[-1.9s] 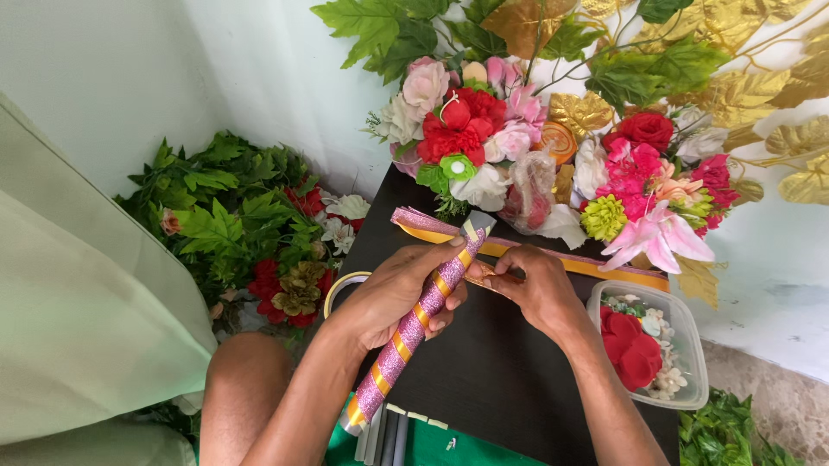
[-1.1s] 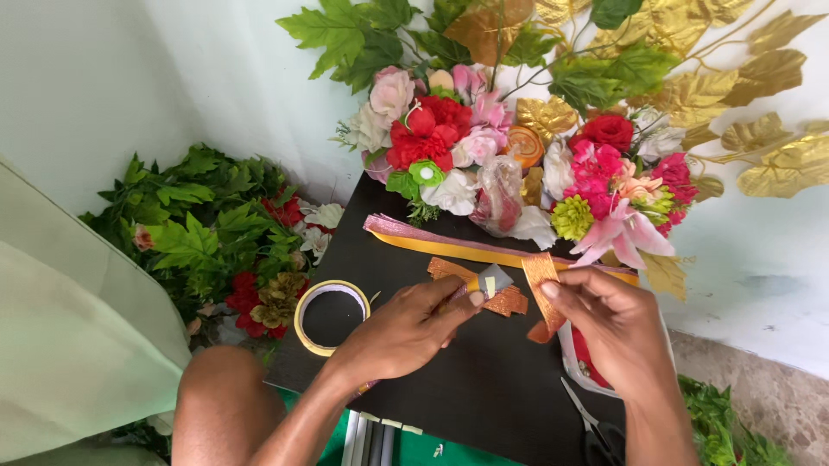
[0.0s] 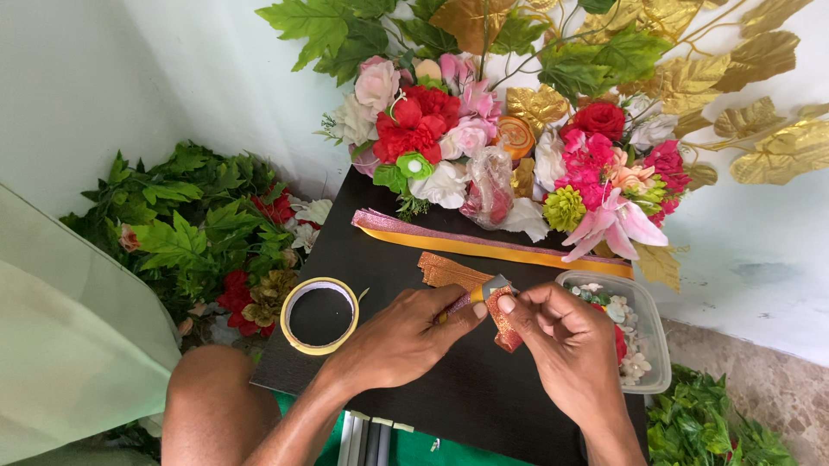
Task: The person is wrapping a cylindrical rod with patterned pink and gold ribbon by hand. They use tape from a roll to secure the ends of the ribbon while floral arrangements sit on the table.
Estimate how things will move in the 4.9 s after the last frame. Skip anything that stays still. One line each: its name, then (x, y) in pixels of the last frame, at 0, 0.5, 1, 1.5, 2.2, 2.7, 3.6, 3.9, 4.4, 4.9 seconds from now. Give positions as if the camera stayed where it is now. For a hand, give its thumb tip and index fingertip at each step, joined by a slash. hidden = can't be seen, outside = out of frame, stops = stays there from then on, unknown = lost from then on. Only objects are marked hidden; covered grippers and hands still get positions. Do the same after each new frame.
pink and gold ribbon-wrapped rod: (412, 337) (407, 338) (401, 339) (395, 336) (385, 342) (388, 345) (387, 340) (386, 341) (379, 334) (377, 337)
copper glitter ribbon strip: (505, 320) (503, 320) (502, 321) (499, 321) (487, 329) (492, 329) (490, 333) (489, 332) (476, 332) (478, 328)
left hand: (486, 303)/(444, 333) (498, 317)/(448, 339) (493, 310)/(441, 336) (488, 308)/(437, 333) (483, 325)/(441, 341) (490, 338)/(461, 346) (486, 329)/(442, 343) (485, 328)/(445, 340) (469, 324)/(427, 335) (466, 325)/(414, 334)
right hand: (503, 302)/(506, 320) (500, 304)/(508, 324) (501, 305)/(509, 327) (500, 306)/(508, 326) (494, 323)/(486, 292) (498, 327)/(490, 306) (497, 326)/(488, 304) (497, 325)/(488, 303) (510, 325)/(513, 287) (415, 444)/(409, 452)

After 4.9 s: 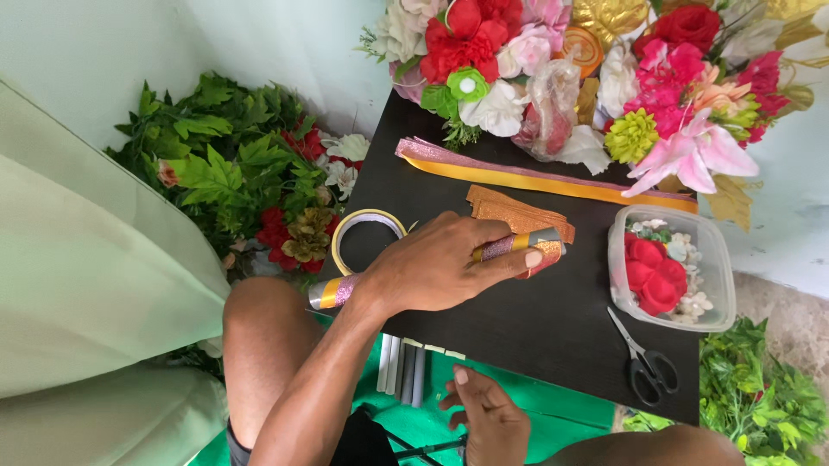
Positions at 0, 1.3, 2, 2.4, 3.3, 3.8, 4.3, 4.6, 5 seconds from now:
pink and gold ribbon-wrapped rod: (434, 265) (441, 269) (454, 288) (444, 290) (448, 289) (448, 292) (439, 286) stops
copper glitter ribbon strip: (544, 258) (549, 264) (571, 300) (555, 307) (561, 308) (564, 309) (546, 302) (542, 300) (542, 296)
small piece of cream tape: (455, 355) (451, 354) (596, 295) (576, 276) (575, 277) (577, 279) (578, 264) (564, 266) (565, 264)
left hand: (531, 255)/(472, 263) (536, 263)/(483, 273) (573, 297)/(501, 307) (557, 300)/(497, 312) (569, 303)/(509, 316) (571, 306)/(508, 312) (549, 290)/(501, 301) (542, 283)/(493, 295) (550, 286)/(497, 298)
right hand: (459, 370)/(452, 377) (458, 361)/(450, 371) (596, 302)/(601, 305) (567, 289)/(572, 291) (559, 295)/(572, 294) (564, 300)/(577, 295) (567, 285)/(569, 280) (559, 289)/(550, 270) (560, 295)/(542, 261)

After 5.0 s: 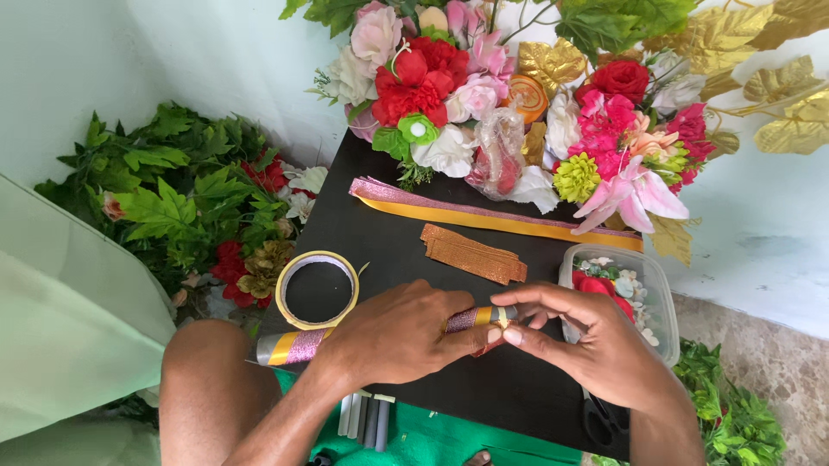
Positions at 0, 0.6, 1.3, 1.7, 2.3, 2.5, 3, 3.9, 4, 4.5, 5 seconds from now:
pink and gold ribbon-wrapped rod: (386, 331) (386, 335) (391, 330) (393, 328) (396, 329) (408, 326) (437, 347) (456, 356) stops
copper glitter ribbon strip: (491, 342) (508, 326) (510, 318) (511, 314) (510, 315) (511, 309) (531, 308) (539, 311) stops
small piece of cream tape: (503, 317) (508, 315) (510, 303) (508, 303) (508, 299) (510, 283) (511, 267) hidden hidden hidden hidden
left hand: (496, 333)/(447, 345) (500, 332)/(463, 318) (504, 324)/(463, 320) (499, 321)/(458, 325) (506, 321)/(461, 325) (511, 301)/(498, 327) (513, 272)/(489, 320) (516, 263)/(497, 335) stops
right hand: (509, 341)/(492, 304) (507, 305)/(493, 300) (511, 306)/(500, 275) (512, 326)/(499, 275) (511, 316)/(500, 287) (517, 304)/(505, 257) (527, 292)/(534, 317) (532, 295)/(542, 321) stops

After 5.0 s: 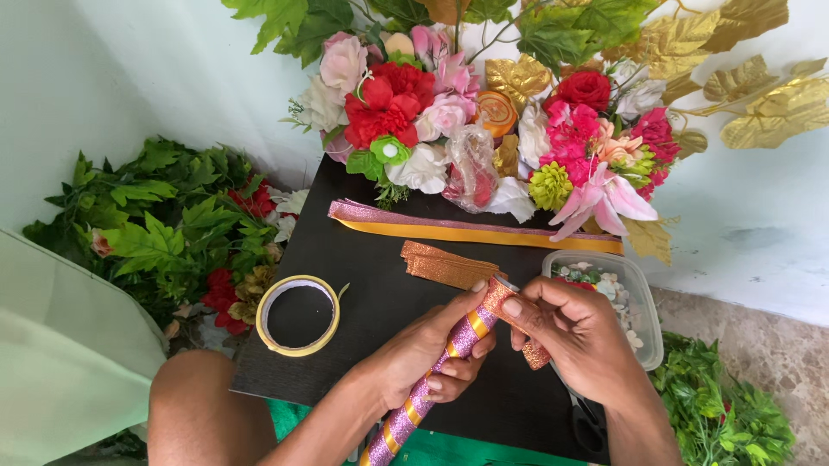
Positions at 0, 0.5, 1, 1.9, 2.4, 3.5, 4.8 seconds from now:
pink and gold ribbon-wrapped rod: (434, 374) (442, 375) stops
copper glitter ribbon strip: (516, 322) (517, 321) (515, 323) (505, 303) stops
left hand: (484, 279)/(472, 351) (485, 284)/(471, 355) (487, 285)/(493, 367) (484, 277)/(474, 348) (481, 280)/(475, 352) (483, 283)/(495, 357) (482, 278)/(474, 351)
right hand: (509, 306)/(518, 331) (506, 305)/(517, 322) (506, 311)/(501, 325) (508, 305)/(519, 336) (505, 306)/(515, 334) (502, 307)/(496, 319) (504, 305)/(515, 336)

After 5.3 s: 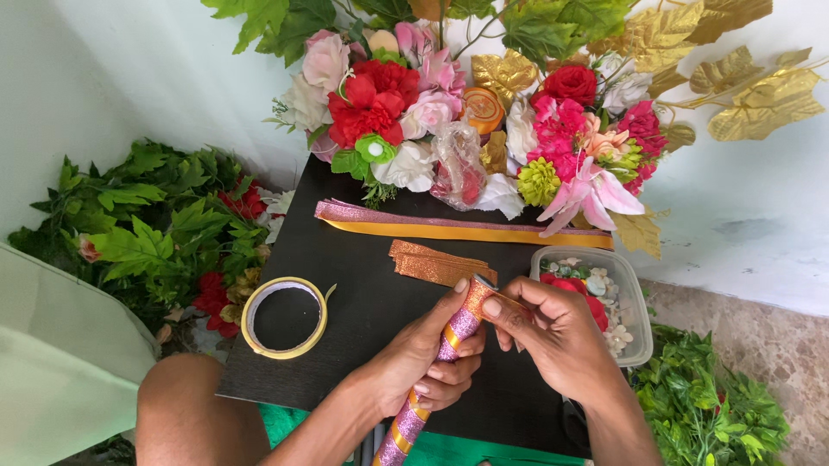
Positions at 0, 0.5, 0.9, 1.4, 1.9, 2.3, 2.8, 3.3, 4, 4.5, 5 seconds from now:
left hand: (467, 277)/(459, 350) (467, 281)/(467, 363) (475, 284)/(466, 351) (463, 270)/(457, 342) (466, 271)/(458, 346) (465, 276)/(457, 349) (466, 275)/(456, 349) (468, 278)/(457, 350) (477, 288)/(482, 352) (470, 279)/(468, 343) (468, 274)/(464, 344)

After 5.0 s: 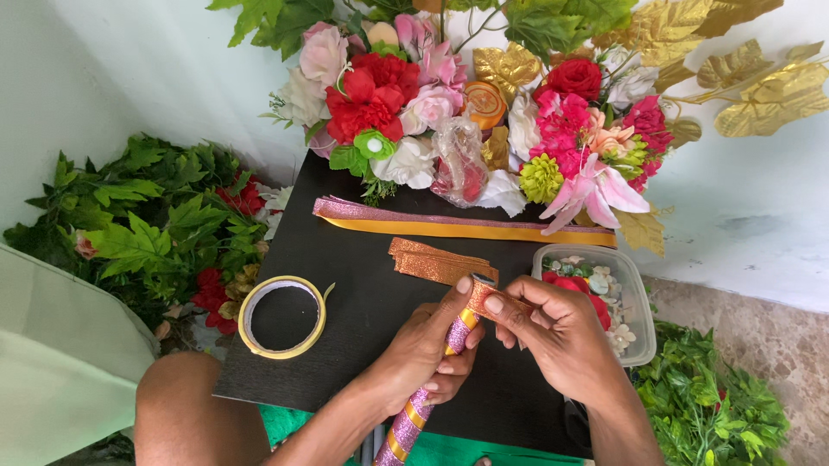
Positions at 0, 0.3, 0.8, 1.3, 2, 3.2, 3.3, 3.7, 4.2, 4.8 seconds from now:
right hand: (490, 304)/(495, 327) (490, 304)/(494, 327) (488, 306)/(498, 331) (487, 308)/(492, 328) (485, 307)/(503, 332) (487, 306)/(490, 327) (488, 306)/(489, 327) (488, 311)/(476, 317) (486, 307)/(482, 320) (483, 306)/(490, 324)

